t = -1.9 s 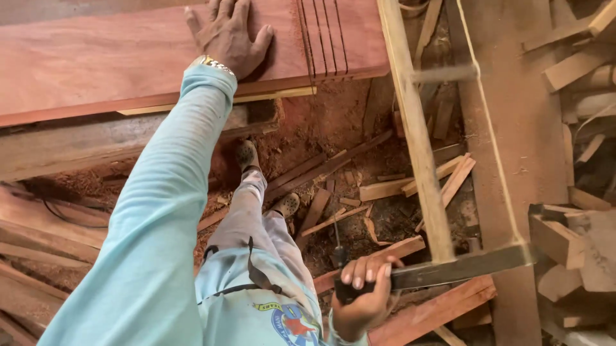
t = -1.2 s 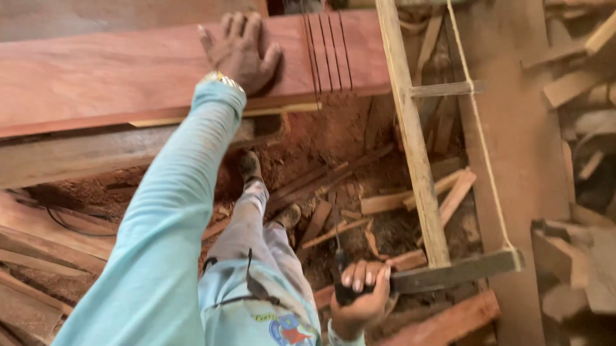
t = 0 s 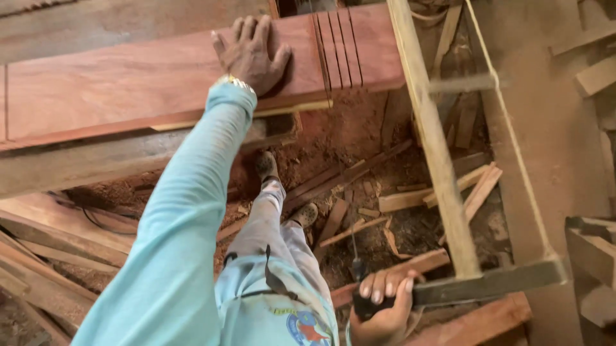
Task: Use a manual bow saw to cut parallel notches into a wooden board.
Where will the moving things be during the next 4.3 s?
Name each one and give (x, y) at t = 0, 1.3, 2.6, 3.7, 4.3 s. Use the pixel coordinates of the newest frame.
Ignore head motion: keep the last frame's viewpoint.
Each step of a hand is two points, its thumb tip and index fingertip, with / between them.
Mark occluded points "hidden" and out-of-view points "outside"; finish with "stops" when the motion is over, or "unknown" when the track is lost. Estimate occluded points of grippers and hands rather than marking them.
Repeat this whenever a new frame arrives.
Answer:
wooden-framed bow saw: (438, 159) (442, 154) (437, 162) (438, 107) (431, 85)
right hand: (409, 282)/(409, 273) (409, 278)/(416, 266) (405, 278)/(412, 269) (397, 199)/(405, 190) (393, 171)/(400, 163)

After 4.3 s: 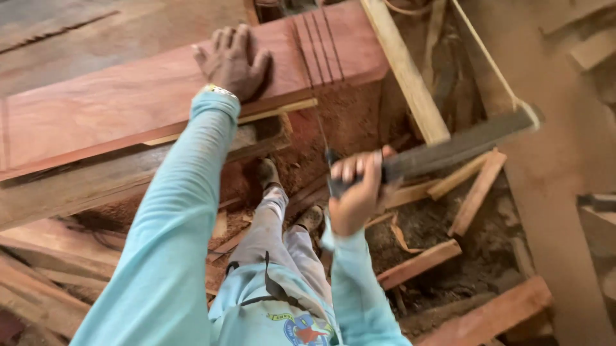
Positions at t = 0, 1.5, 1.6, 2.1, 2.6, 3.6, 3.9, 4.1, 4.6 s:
wooden-framed bow saw: (404, 72) (425, 127) (420, 135) (414, 107) (402, 61) (413, 123) (399, 60) (418, 121) (402, 65)
right hand: (377, 161)/(383, 152) (397, 252)/(399, 247) (394, 254)/(400, 248) (384, 220)/(398, 208) (378, 148)/(383, 145) (386, 227)/(390, 219) (374, 145)/(381, 142) (396, 244)/(403, 230) (385, 166)/(388, 156)

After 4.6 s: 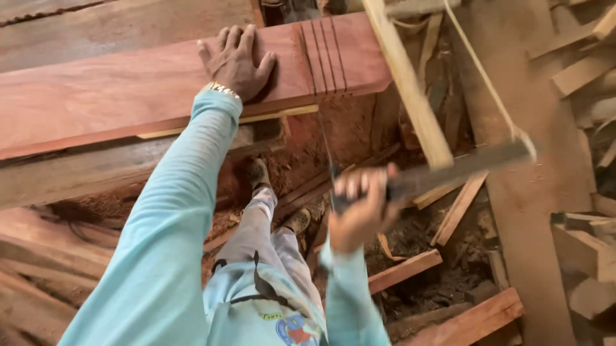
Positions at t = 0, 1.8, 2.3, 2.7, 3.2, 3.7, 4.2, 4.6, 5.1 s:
wooden-framed bow saw: (408, 86) (416, 139) (416, 138) (414, 120) (400, 76) (392, 44) (392, 47) (387, 24) (404, 85)
right hand: (385, 181)/(388, 172) (363, 161)/(366, 157) (363, 157)/(365, 154) (363, 145)/(368, 141) (366, 159)/(367, 153) (359, 146)/(353, 132) (366, 147)/(367, 130) (378, 129)/(373, 120) (400, 181)/(379, 193)

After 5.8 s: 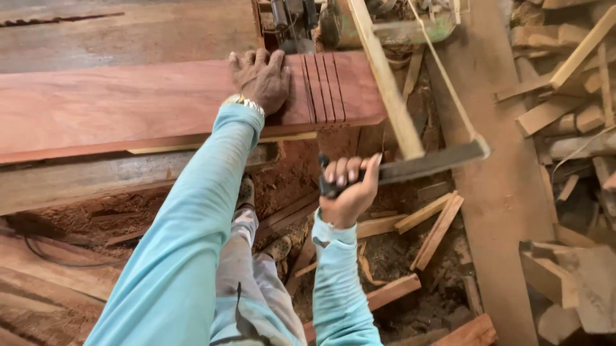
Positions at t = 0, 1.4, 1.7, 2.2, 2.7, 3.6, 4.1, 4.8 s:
wooden-framed bow saw: (387, 86) (388, 103) (414, 153) (398, 103) (398, 145) (405, 111) (396, 116) (395, 113)
right hand: (382, 155)/(362, 168) (373, 187)/(358, 199) (403, 270)/(390, 280) (388, 185)/(368, 196) (373, 242)/(367, 255) (390, 193)/(367, 207) (372, 199)/(360, 213) (367, 193)/(362, 198)

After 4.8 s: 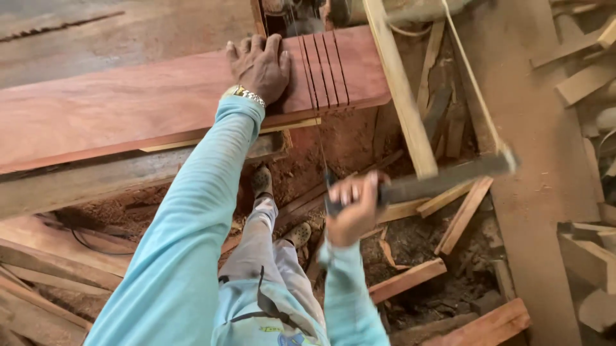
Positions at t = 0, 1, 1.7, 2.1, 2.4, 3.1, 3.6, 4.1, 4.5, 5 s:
wooden-framed bow saw: (399, 91) (435, 170) (430, 172) (408, 92) (423, 167) (419, 168) (423, 155) (412, 109) (407, 122) (433, 174)
right hand: (373, 178)/(368, 184) (408, 295)/(407, 291) (401, 289)/(404, 280) (381, 181)/(385, 176) (397, 290)/(400, 282) (397, 274)/(387, 280) (394, 278)/(396, 272) (379, 192)/(384, 186) (381, 224)/(371, 237) (408, 298)/(414, 287)

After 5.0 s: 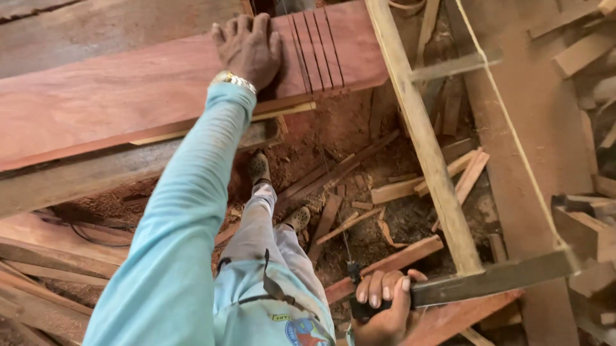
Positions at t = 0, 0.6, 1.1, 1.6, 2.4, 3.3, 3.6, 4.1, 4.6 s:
wooden-framed bow saw: (430, 159) (432, 150) (422, 93) (405, 73) (427, 102) (426, 165) (408, 80) (400, 85) (429, 157)
right hand: (407, 282)/(412, 271) (398, 272)/(398, 271) (389, 205)/(397, 193) (374, 158)/(379, 154) (398, 213)/(412, 196) (395, 277)/(397, 278) (371, 170)/(387, 159) (363, 175)/(364, 180) (382, 292)/(397, 280)

